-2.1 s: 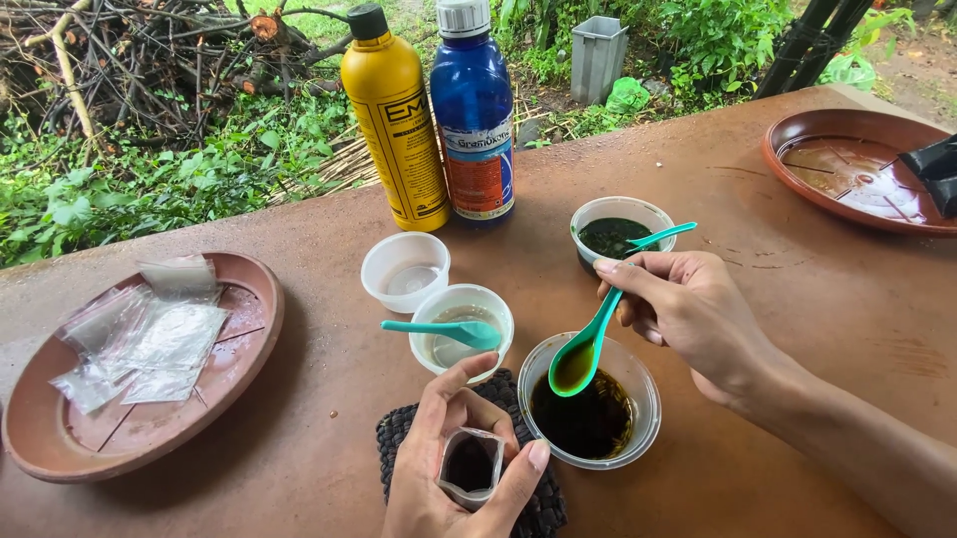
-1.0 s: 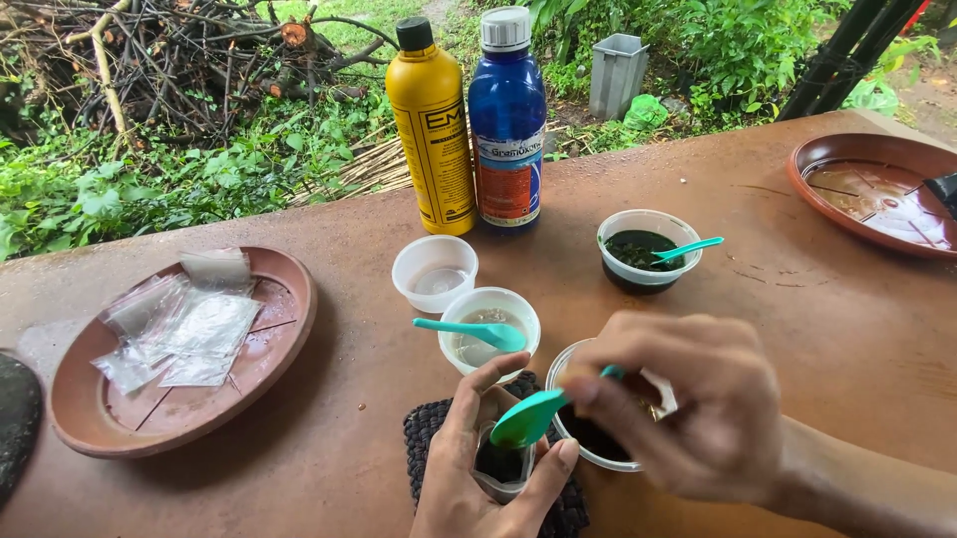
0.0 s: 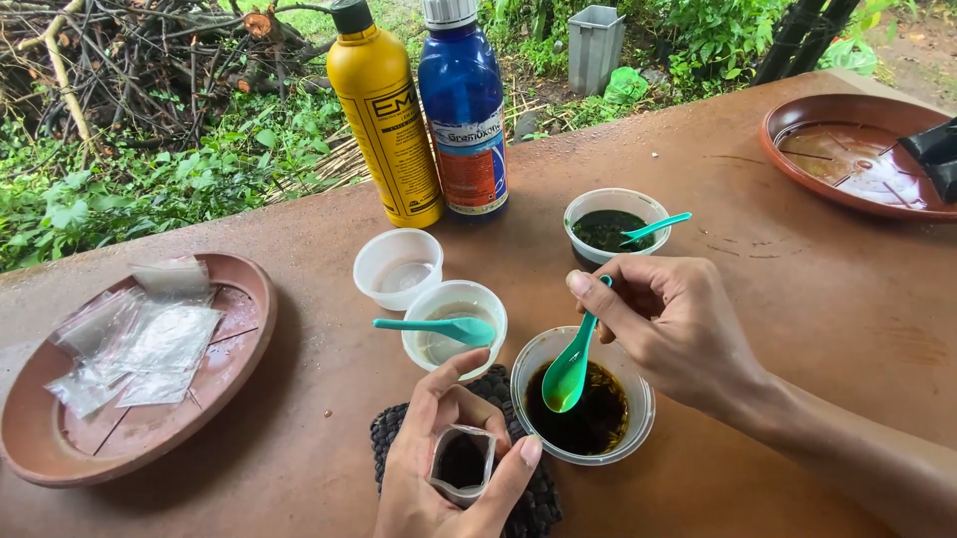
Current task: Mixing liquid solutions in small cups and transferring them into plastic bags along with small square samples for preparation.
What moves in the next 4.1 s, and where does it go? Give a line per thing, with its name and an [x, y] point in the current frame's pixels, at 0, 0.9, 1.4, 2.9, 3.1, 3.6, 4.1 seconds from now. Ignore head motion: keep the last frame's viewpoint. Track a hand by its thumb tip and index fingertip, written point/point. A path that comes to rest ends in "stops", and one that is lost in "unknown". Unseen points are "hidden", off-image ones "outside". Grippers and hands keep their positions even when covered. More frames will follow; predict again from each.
green plastic soup spoon: [573, 360] [581, 341] [565, 358] [575, 360] [572, 360] [574, 356] [586, 340]
right hand: [572, 282]/[592, 329] [590, 252]/[596, 293] [579, 260]/[585, 301] [584, 288]/[592, 323] [584, 287]/[592, 326] [583, 282]/[593, 324] [601, 259]/[601, 296]

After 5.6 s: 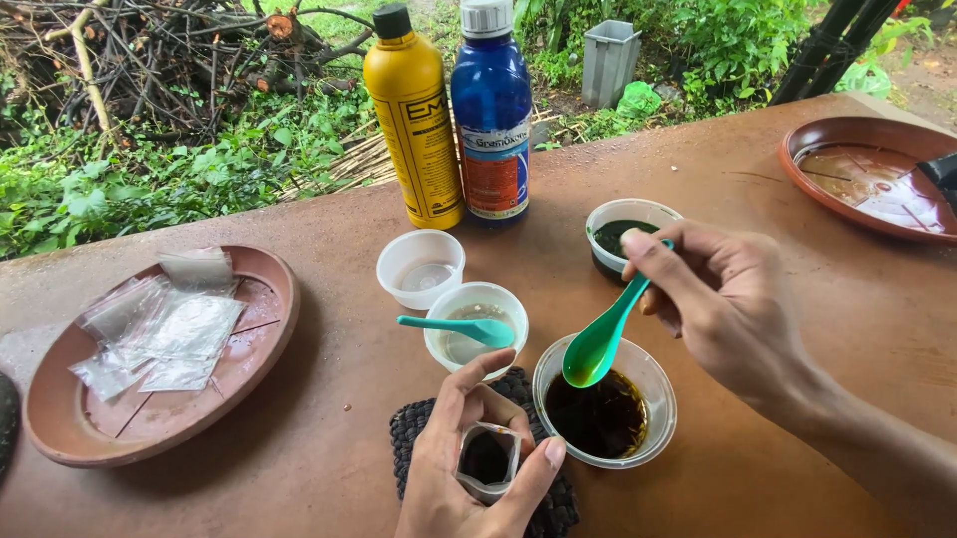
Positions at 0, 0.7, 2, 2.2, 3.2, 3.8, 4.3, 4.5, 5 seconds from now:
green plastic soup spoon: [603, 333] [590, 366] [568, 374] [539, 388] [593, 355] [592, 363] [595, 355] stops
right hand: [633, 242]/[626, 283] [589, 290]/[608, 336] [585, 277]/[584, 317] [564, 289]/[560, 331] [605, 278]/[608, 313] [593, 295]/[613, 340] [607, 273]/[608, 307] [609, 270]/[610, 308] [614, 266]/[618, 307]

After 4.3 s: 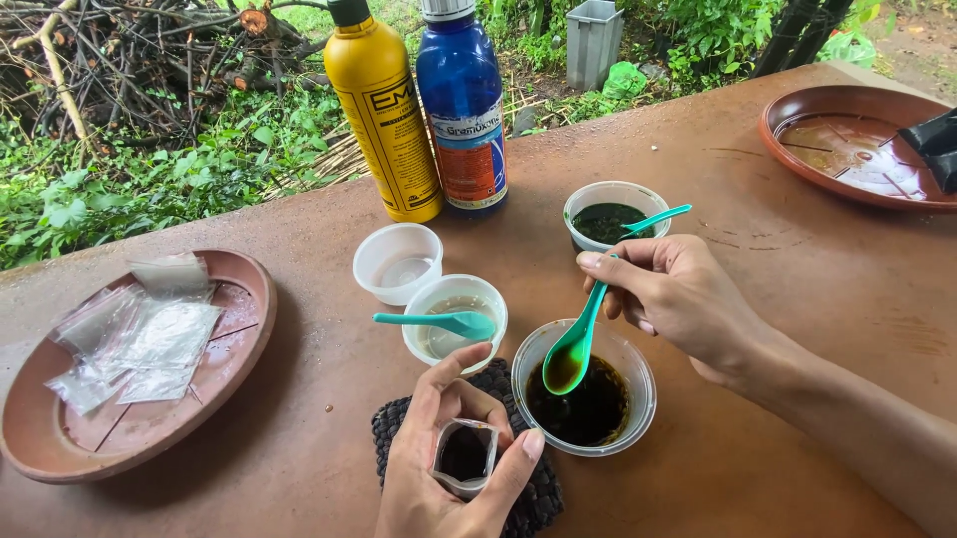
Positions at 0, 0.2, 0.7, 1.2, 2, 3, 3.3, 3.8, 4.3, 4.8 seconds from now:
green plastic soup spoon: [576, 342] [576, 340] [578, 343] [519, 375] [568, 313] [585, 340] [581, 347] [583, 342] [583, 339] [488, 393]
right hand: [584, 258]/[587, 294] [585, 255]/[588, 294] [590, 251]/[595, 293] [540, 274]/[541, 318] [597, 215]/[589, 257] [589, 272]/[594, 306] [577, 274]/[591, 316] [590, 256]/[598, 297] [596, 241]/[605, 284] [495, 297]/[504, 344]

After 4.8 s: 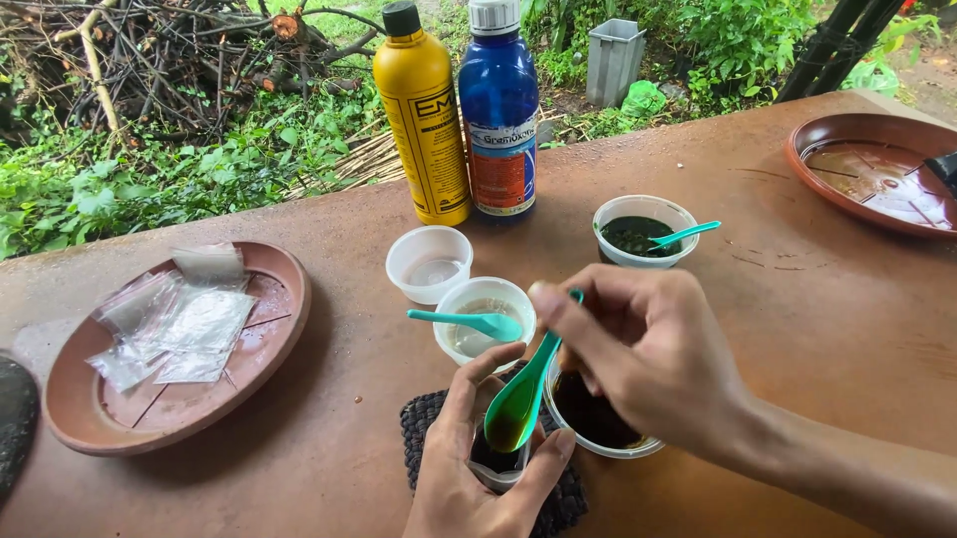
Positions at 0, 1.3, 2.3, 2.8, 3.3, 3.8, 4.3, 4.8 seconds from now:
green plastic soup spoon: [526, 389] [611, 338] [607, 342] [610, 342] [551, 371] [559, 378] [603, 353] [604, 343]
right hand: [538, 297]/[542, 344] [612, 301]/[624, 319] [609, 256]/[618, 299] [618, 252]/[626, 297] [576, 273]/[578, 322] [609, 320]/[595, 344] [596, 282]/[616, 324] [602, 284]/[608, 312]

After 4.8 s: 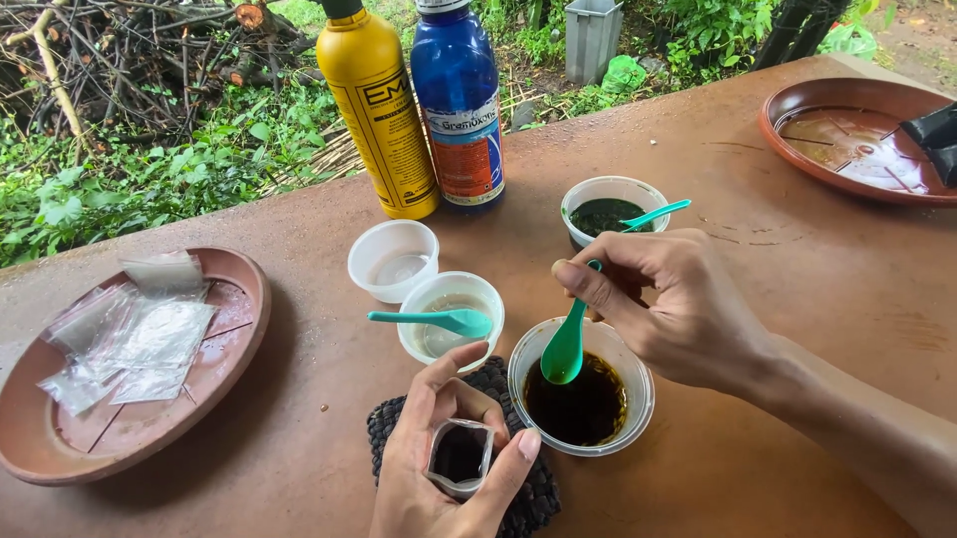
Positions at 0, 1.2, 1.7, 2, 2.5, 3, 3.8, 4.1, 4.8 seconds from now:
green plastic soup spoon: [568, 336] [570, 344] [487, 393] [485, 407] [569, 305] [565, 312] [564, 316] [562, 336] [598, 352]
small clear plastic bag of dark liquid: [459, 456] [462, 455] [459, 462] [457, 461] [457, 436] [446, 448] [436, 454] [429, 440] [434, 440]
left hand: [535, 432]/[487, 347] [536, 434]/[490, 344] [534, 432]/[496, 343] [529, 431]/[491, 344] [531, 443]/[502, 334] [504, 428]/[508, 332] [483, 426]/[500, 325] [478, 414]/[485, 316] [453, 401]/[458, 295]
right hand: [563, 274]/[573, 303] [568, 248]/[583, 295] [504, 301]/[497, 340] [532, 379]/[521, 375] [631, 223]/[617, 253] [616, 235]/[607, 260] [608, 243]/[601, 264] [573, 260]/[580, 302] [575, 308]/[611, 336]

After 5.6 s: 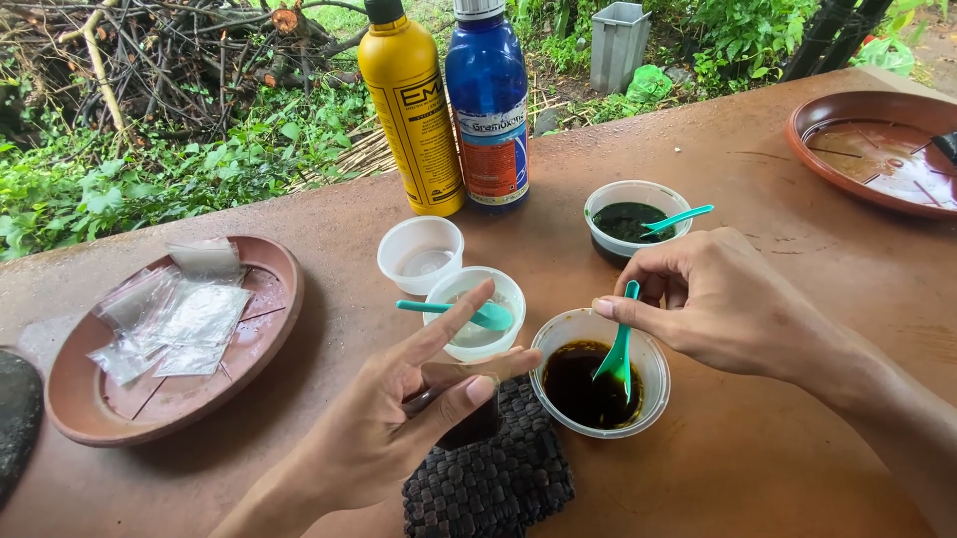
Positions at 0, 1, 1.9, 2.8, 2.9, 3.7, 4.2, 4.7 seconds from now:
green plastic soup spoon: [619, 351] [619, 349] [605, 356] [612, 312] [608, 312] [488, 386] [603, 281] [603, 274]
small clear plastic bag of dark liquid: [462, 414] [462, 430] [478, 426] [484, 430] [488, 429] [488, 436] [487, 432] [473, 414]
left hand: [484, 387]/[488, 279] [514, 408]/[522, 308] [434, 353]/[523, 326] [429, 341]/[524, 322] [426, 341]/[524, 320] [418, 350]/[524, 323] [419, 351]/[526, 323] [534, 428]/[515, 285]
right hand: [598, 309]/[624, 327] [597, 308]/[623, 330] [582, 309]/[600, 342] [621, 234]/[637, 267] [625, 230]/[628, 263] [508, 359]/[515, 359] [660, 178]/[652, 223] [649, 178]/[649, 220]

